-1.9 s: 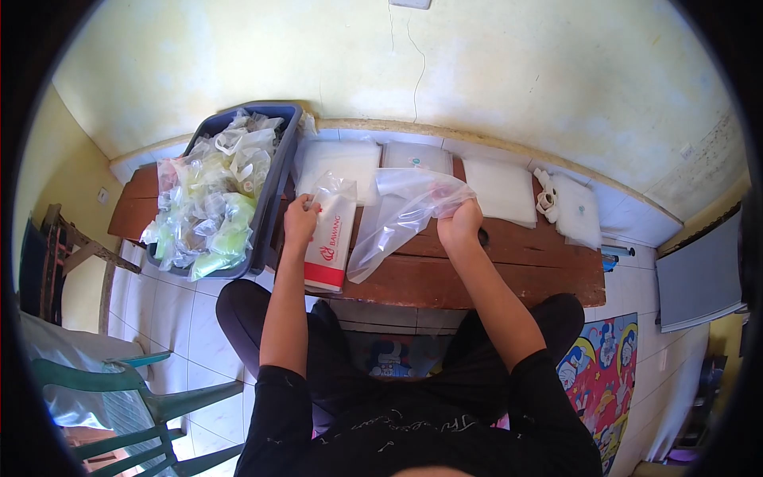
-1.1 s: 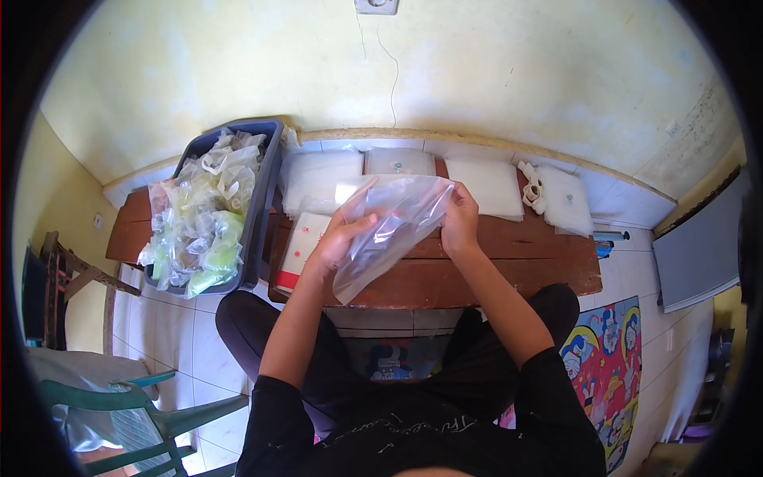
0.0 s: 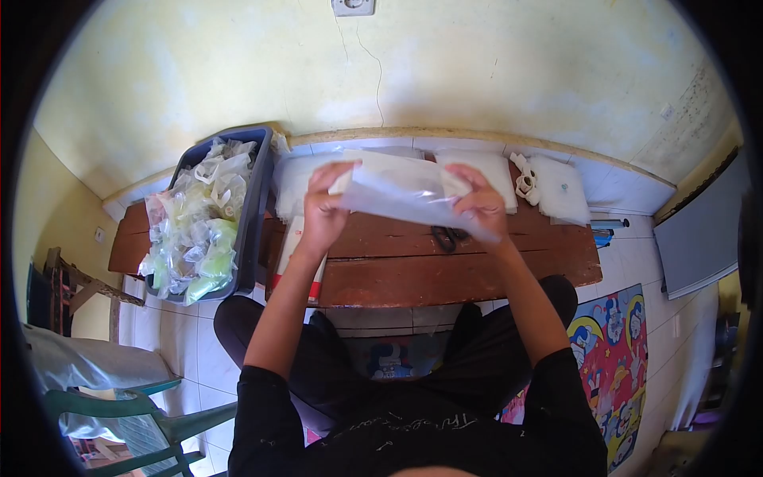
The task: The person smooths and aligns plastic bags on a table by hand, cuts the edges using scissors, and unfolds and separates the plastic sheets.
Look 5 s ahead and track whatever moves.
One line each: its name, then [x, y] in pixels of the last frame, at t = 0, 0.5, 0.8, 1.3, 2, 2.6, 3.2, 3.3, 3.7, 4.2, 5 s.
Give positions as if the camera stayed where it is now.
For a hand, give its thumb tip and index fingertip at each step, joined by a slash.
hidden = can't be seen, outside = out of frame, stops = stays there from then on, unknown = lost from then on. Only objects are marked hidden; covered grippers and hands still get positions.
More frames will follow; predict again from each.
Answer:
clear plastic bag: [403, 193] [393, 254] [396, 256] [395, 256] [395, 258] [403, 247] [401, 260] [396, 257] [382, 264] [390, 260] [398, 238]
left hand: [352, 198]/[367, 198] [362, 261]/[368, 255] [367, 267]/[374, 260] [369, 266]/[370, 251] [372, 269]/[373, 255] [350, 225]/[367, 241] [362, 244]/[358, 216] [361, 248]/[362, 212] [352, 258]/[368, 210] [368, 256]/[376, 231] [366, 248]/[367, 250]
right hand: [455, 208]/[454, 215] [436, 244]/[433, 242] [431, 245]/[433, 242] [436, 245]/[442, 240] [421, 256]/[421, 242] [435, 232]/[427, 204] [429, 242]/[433, 222] [428, 239]/[433, 223] [417, 239]/[421, 217] [429, 212]/[433, 209] [405, 268]/[399, 262]

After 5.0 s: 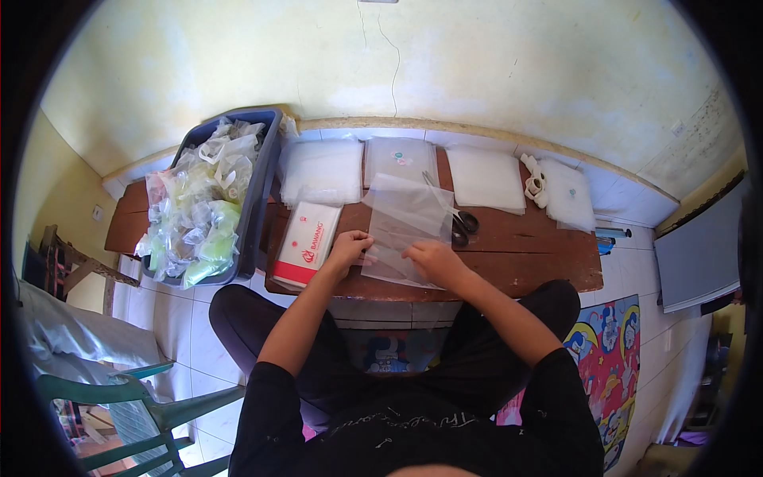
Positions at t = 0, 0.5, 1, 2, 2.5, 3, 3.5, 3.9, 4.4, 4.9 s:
clear plastic bag: [407, 231] [403, 230] [403, 243] [403, 267] [411, 262] [409, 247] [420, 250] [408, 229] stops
left hand: [372, 239]/[373, 241] [374, 241]/[373, 240] [371, 246]/[373, 240] [386, 248]/[392, 233] [389, 235]/[398, 219] [386, 218]/[380, 195] [405, 233]/[394, 190] [379, 208]/[377, 193] [370, 200]/[368, 193] [371, 197]/[373, 193]
right hand: [413, 262]/[407, 256] [405, 236]/[406, 226] [426, 246]/[427, 243] [414, 252]/[413, 232] [438, 237]/[438, 231] [441, 235]/[452, 231] [435, 239]/[452, 234] [442, 228]/[448, 214] [452, 210]/[456, 205] [452, 208]/[455, 195]

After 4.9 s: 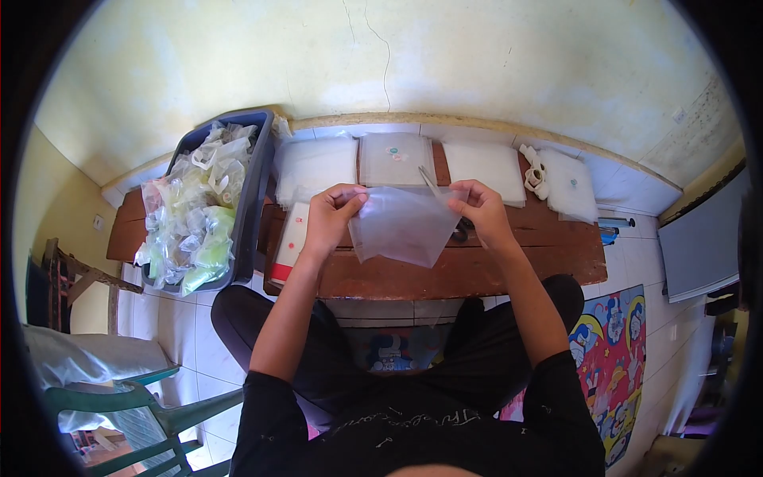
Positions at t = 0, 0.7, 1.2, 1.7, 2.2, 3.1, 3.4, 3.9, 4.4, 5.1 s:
clear plastic bag: [403, 223] [406, 232] [397, 238] [400, 256] [396, 256] [391, 249] stops
left hand: [363, 196]/[365, 192] [361, 203]/[360, 198] [353, 205]/[353, 198] [373, 231]/[359, 210] [366, 233]/[352, 222] [355, 244]/[344, 234] [359, 246]/[345, 235] [358, 243]/[348, 236] [357, 238]/[347, 238] [356, 233]/[344, 234]
right hand: [447, 205]/[450, 191] [444, 206]/[446, 204] [431, 208]/[434, 199] [428, 221]/[433, 215] [390, 263]/[384, 238] [370, 236]/[376, 211] unknown

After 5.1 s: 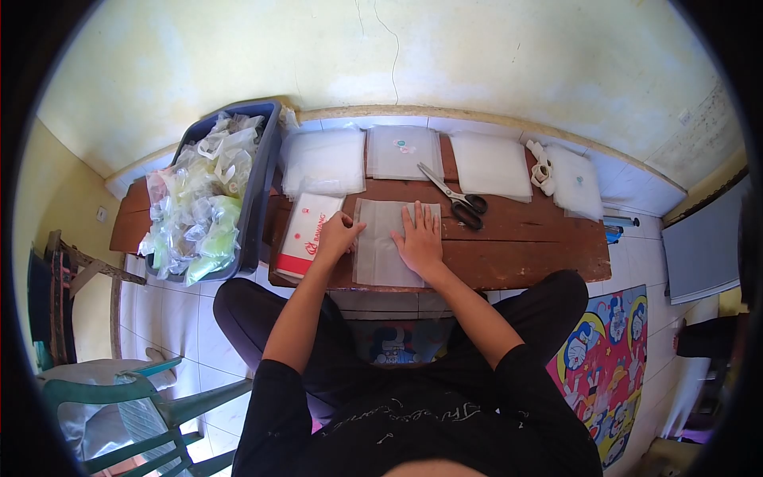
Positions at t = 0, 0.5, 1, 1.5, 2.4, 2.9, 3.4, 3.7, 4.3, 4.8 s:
clear plastic bag: [397, 243] [394, 243] [389, 243] [393, 225] [389, 225] [389, 226] [393, 230] stops
left hand: [363, 225]/[351, 225] [359, 228]/[352, 231] [357, 229]/[350, 233] [359, 213]/[356, 217] [354, 219]/[352, 222] [355, 221]/[353, 226] [361, 238]/[361, 244] [379, 259]/[379, 262] [396, 259]/[393, 242] [404, 257]/[411, 235]
right hand: [393, 233]/[406, 207] [385, 232]/[399, 206] [379, 232]/[393, 206] [384, 221]/[395, 195] [392, 217]/[404, 193] [420, 207]/[429, 189] [418, 203]/[419, 189] [411, 203]/[403, 190] [394, 200]/[384, 190] [402, 212]/[401, 198]

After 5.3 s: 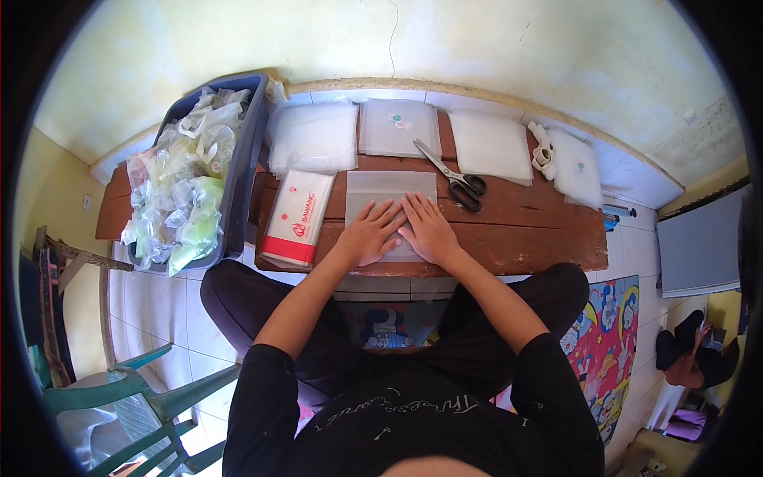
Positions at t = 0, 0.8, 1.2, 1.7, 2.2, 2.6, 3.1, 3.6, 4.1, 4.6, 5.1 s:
black-handled scissors: [452, 176] [452, 176] [452, 176] [448, 174] [455, 179] [466, 181] [474, 184] [472, 188] [481, 187] stops
left hand: [398, 242]/[406, 213] [401, 241]/[409, 214] [405, 237]/[410, 215] [406, 238]/[419, 216] [411, 241]/[422, 217] [414, 240]/[421, 218] [430, 237]/[439, 207] unknown
right hand: [401, 230]/[406, 199] [406, 231]/[409, 197] [424, 214]/[419, 191] [463, 188]/[459, 173] [470, 190]/[466, 177] [482, 194]/[478, 181] [489, 195]/[485, 182] [489, 200]/[485, 186] [499, 198]/[493, 182] stops

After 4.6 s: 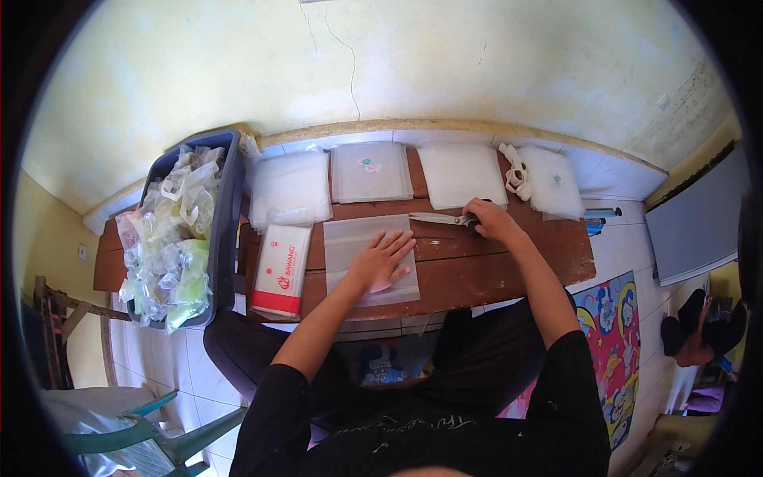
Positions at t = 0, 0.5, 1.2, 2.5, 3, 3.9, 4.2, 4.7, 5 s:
black-handled scissors: [457, 221] [454, 216] [436, 214] [424, 211] stops
right hand: [476, 227]/[467, 213] [473, 226]/[464, 209] [454, 219]/[443, 206] [442, 215]/[431, 203] [443, 212]/[435, 203] [446, 202]/[441, 199] stops

